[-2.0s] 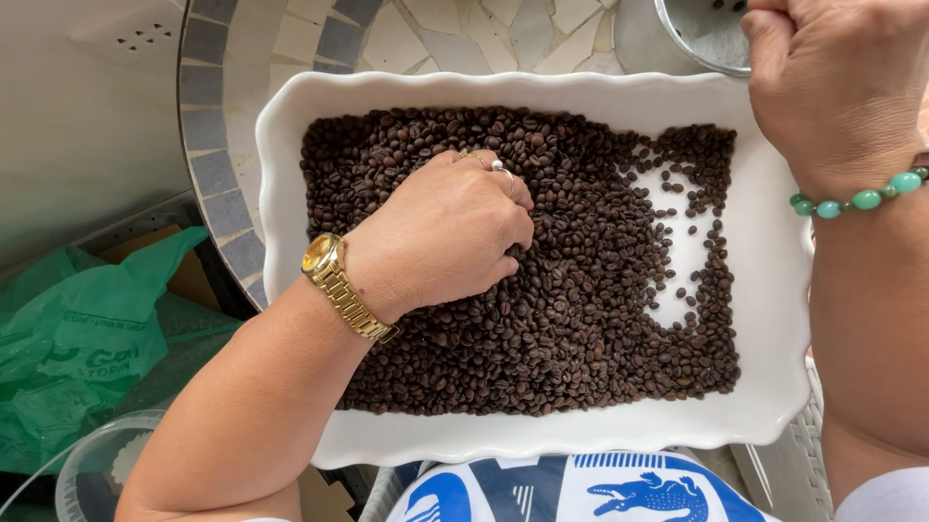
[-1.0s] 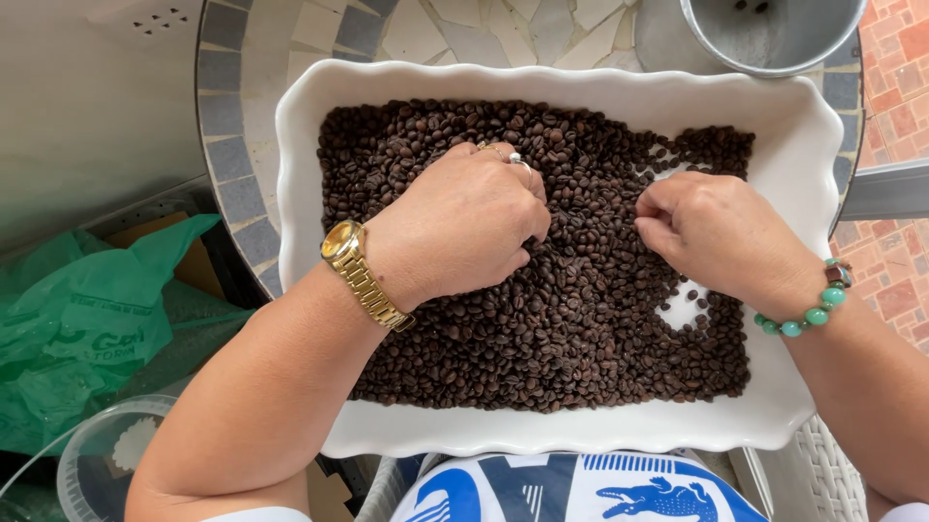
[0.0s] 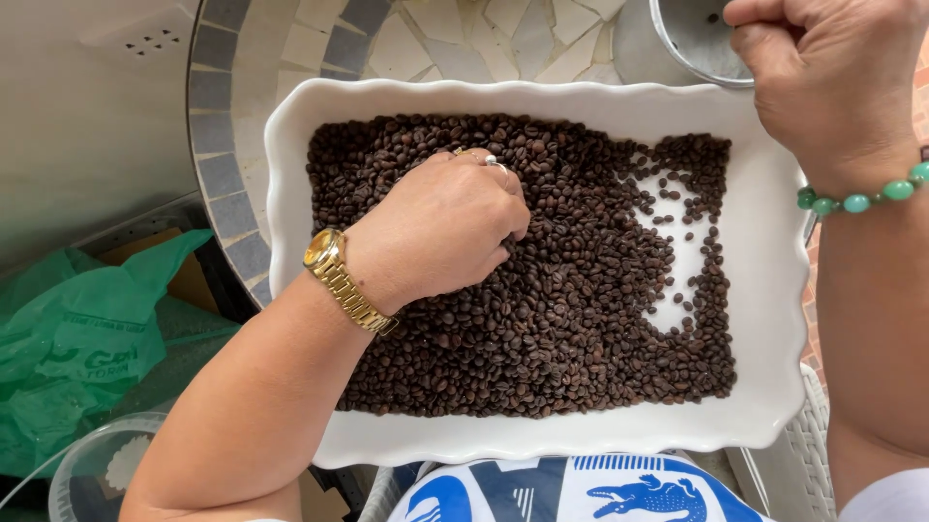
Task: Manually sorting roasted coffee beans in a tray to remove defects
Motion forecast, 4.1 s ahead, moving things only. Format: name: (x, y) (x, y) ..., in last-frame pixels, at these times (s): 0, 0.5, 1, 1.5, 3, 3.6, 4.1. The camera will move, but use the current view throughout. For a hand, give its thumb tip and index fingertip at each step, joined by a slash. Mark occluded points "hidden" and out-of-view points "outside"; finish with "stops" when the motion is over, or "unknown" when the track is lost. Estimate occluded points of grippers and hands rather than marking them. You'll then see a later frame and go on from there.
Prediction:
pile of roasted coffee beans: (534, 290) (534, 290) (525, 283) (527, 283) (518, 288) stops
left hand: (488, 235)/(505, 243) (477, 226)/(479, 237) (478, 223)/(480, 227) (476, 224)/(479, 227) (566, 158)/(524, 229) (535, 84)/(601, 196) (543, 85)/(597, 209)
right hand: (747, 16)/(729, 12) (704, 59)/(696, 63) (584, 204)/(556, 179) (579, 225)/(549, 185) (580, 291)/(546, 211) (639, 207)/(627, 171) (625, 213)/(615, 197)

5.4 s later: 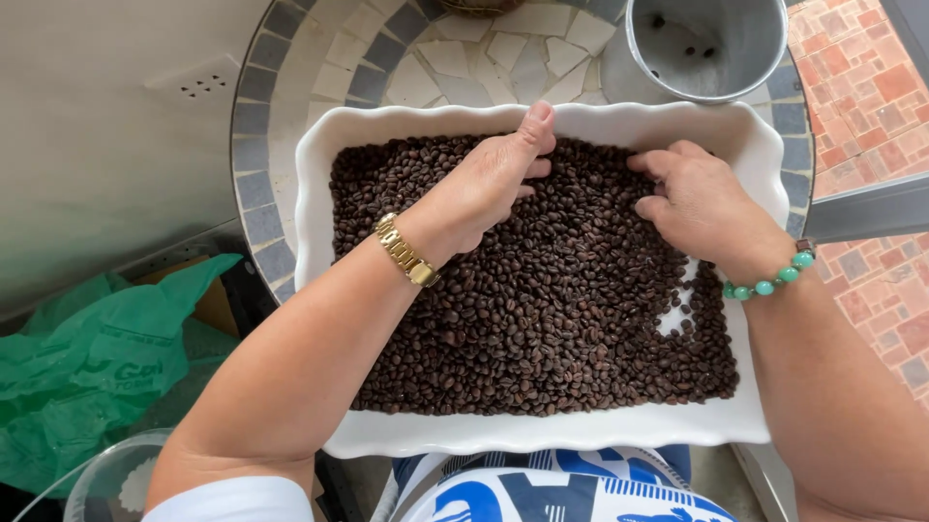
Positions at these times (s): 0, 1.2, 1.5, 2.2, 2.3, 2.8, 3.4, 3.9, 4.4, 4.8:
left hand: (546, 106)/(555, 130) (557, 85)/(584, 158) (559, 87)/(588, 157) (553, 78)/(601, 157) (556, 85)/(593, 152) (601, 113)/(579, 163) (587, 93)/(583, 130) (578, 89)/(583, 140) (566, 85)/(581, 134) (558, 79)/(596, 168)
right hand: (645, 199)/(631, 161) (654, 187)/(639, 157) (627, 200)/(620, 164) (636, 198)/(622, 160) (663, 194)/(647, 168) (617, 332)/(613, 243) (701, 227)/(684, 186) (639, 252)/(648, 238) (602, 211)/(582, 187) (597, 173)/(581, 163)

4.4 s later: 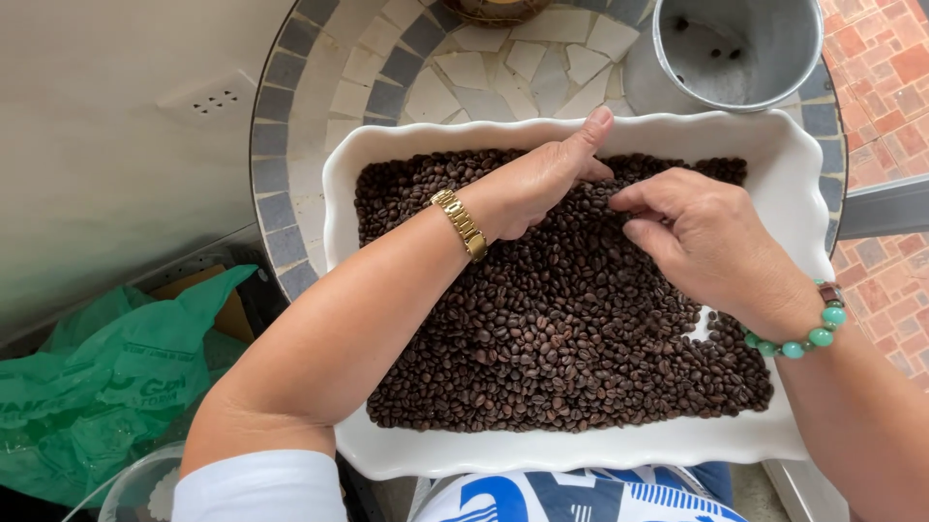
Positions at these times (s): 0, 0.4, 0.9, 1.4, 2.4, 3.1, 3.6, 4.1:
left hand: (604, 109)/(607, 146) (593, 101)/(624, 181) (599, 96)/(635, 179) (619, 140)/(582, 203) (610, 121)/(608, 183) (609, 123)/(610, 194) (608, 122)/(614, 199) (602, 109)/(616, 191)
right hand: (632, 226)/(611, 202) (627, 188)/(609, 178) (657, 190)/(644, 176) (677, 188)/(672, 174) (626, 252)/(621, 238) (600, 247)/(585, 228) (594, 248)/(587, 244) (624, 228)/(629, 245)

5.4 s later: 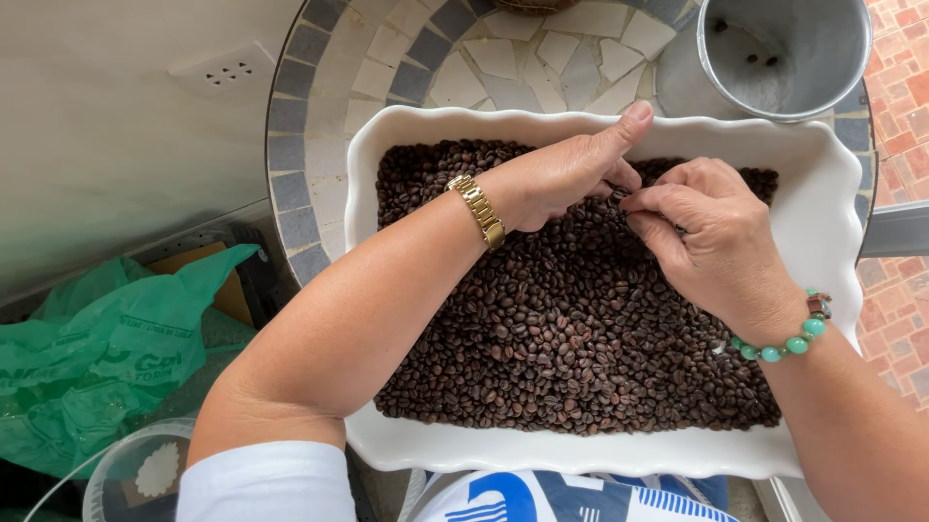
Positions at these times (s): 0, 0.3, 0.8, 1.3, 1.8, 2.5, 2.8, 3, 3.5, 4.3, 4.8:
pile of roasted coffee beans: (573, 297) (573, 298) (574, 296) (571, 293) (570, 298) (592, 305) (592, 305) (592, 305) (592, 305) (610, 300) (600, 308)
left hand: (643, 103)/(647, 190) (642, 105)/(638, 183) (640, 103)/(637, 155) (642, 100)/(658, 204) (645, 95)/(645, 174) (677, 146)/(655, 173) (645, 141)/(619, 168) (651, 141)/(624, 166) (653, 150)/(634, 171) (714, 85)/(652, 146) (642, 98)/(657, 177)
right hand: (638, 203)/(630, 204) (685, 193)/(676, 186) (643, 206)/(632, 198) (613, 206)/(608, 188) (601, 207)/(611, 201) (797, 82)/(789, 103) (768, 56)/(776, 75) (755, 67)/(765, 85) (753, 66)/(761, 86) (634, 237)/(635, 173) (648, 227)/(624, 223)

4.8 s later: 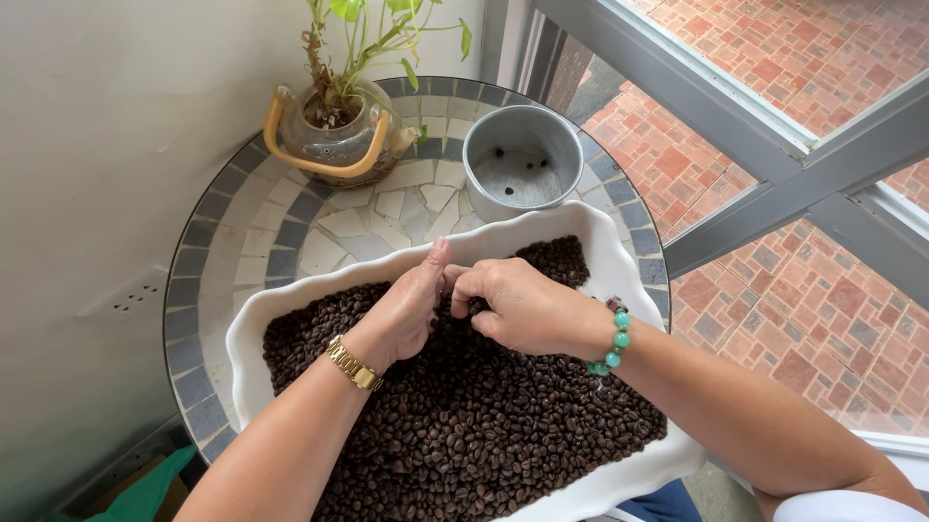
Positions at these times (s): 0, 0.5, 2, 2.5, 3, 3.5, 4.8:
left hand: (438, 233)/(489, 274) (436, 235)/(482, 286) (421, 231)/(490, 272) (421, 225)/(494, 260) (421, 227)/(497, 268) (414, 238)/(487, 273) (442, 237)/(472, 284)
right hand: (480, 318)/(463, 321) (483, 309)/(462, 303) (502, 277)/(494, 271) (474, 282)/(466, 278) (481, 275)/(479, 274) (540, 163)/(531, 169) (479, 358)/(446, 320)

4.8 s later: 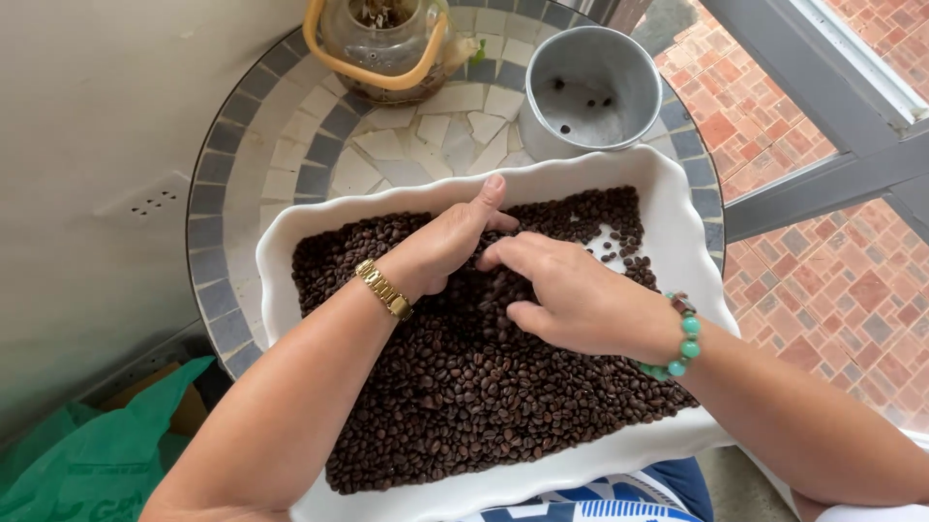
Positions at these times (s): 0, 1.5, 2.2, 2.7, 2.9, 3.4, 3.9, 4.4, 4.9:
pile of roasted coffee beans: (493, 348) (496, 343) (506, 339) stops
left hand: (499, 165)/(514, 226) (542, 251)/(521, 233) (514, 271)/(527, 234) (519, 248)/(528, 237) (520, 221)/(502, 245) (504, 194)/(524, 232) (500, 191)/(525, 234) (497, 189)/(530, 237) (497, 188)/(530, 240)
right hand: (519, 304)/(486, 260) (566, 242)/(557, 223) (575, 240)/(558, 228) (560, 262)/(539, 244) (559, 266)/(537, 244) (545, 265)/(528, 256) (543, 268)/(534, 266) (560, 252)/(547, 248) (556, 252)/(544, 251)

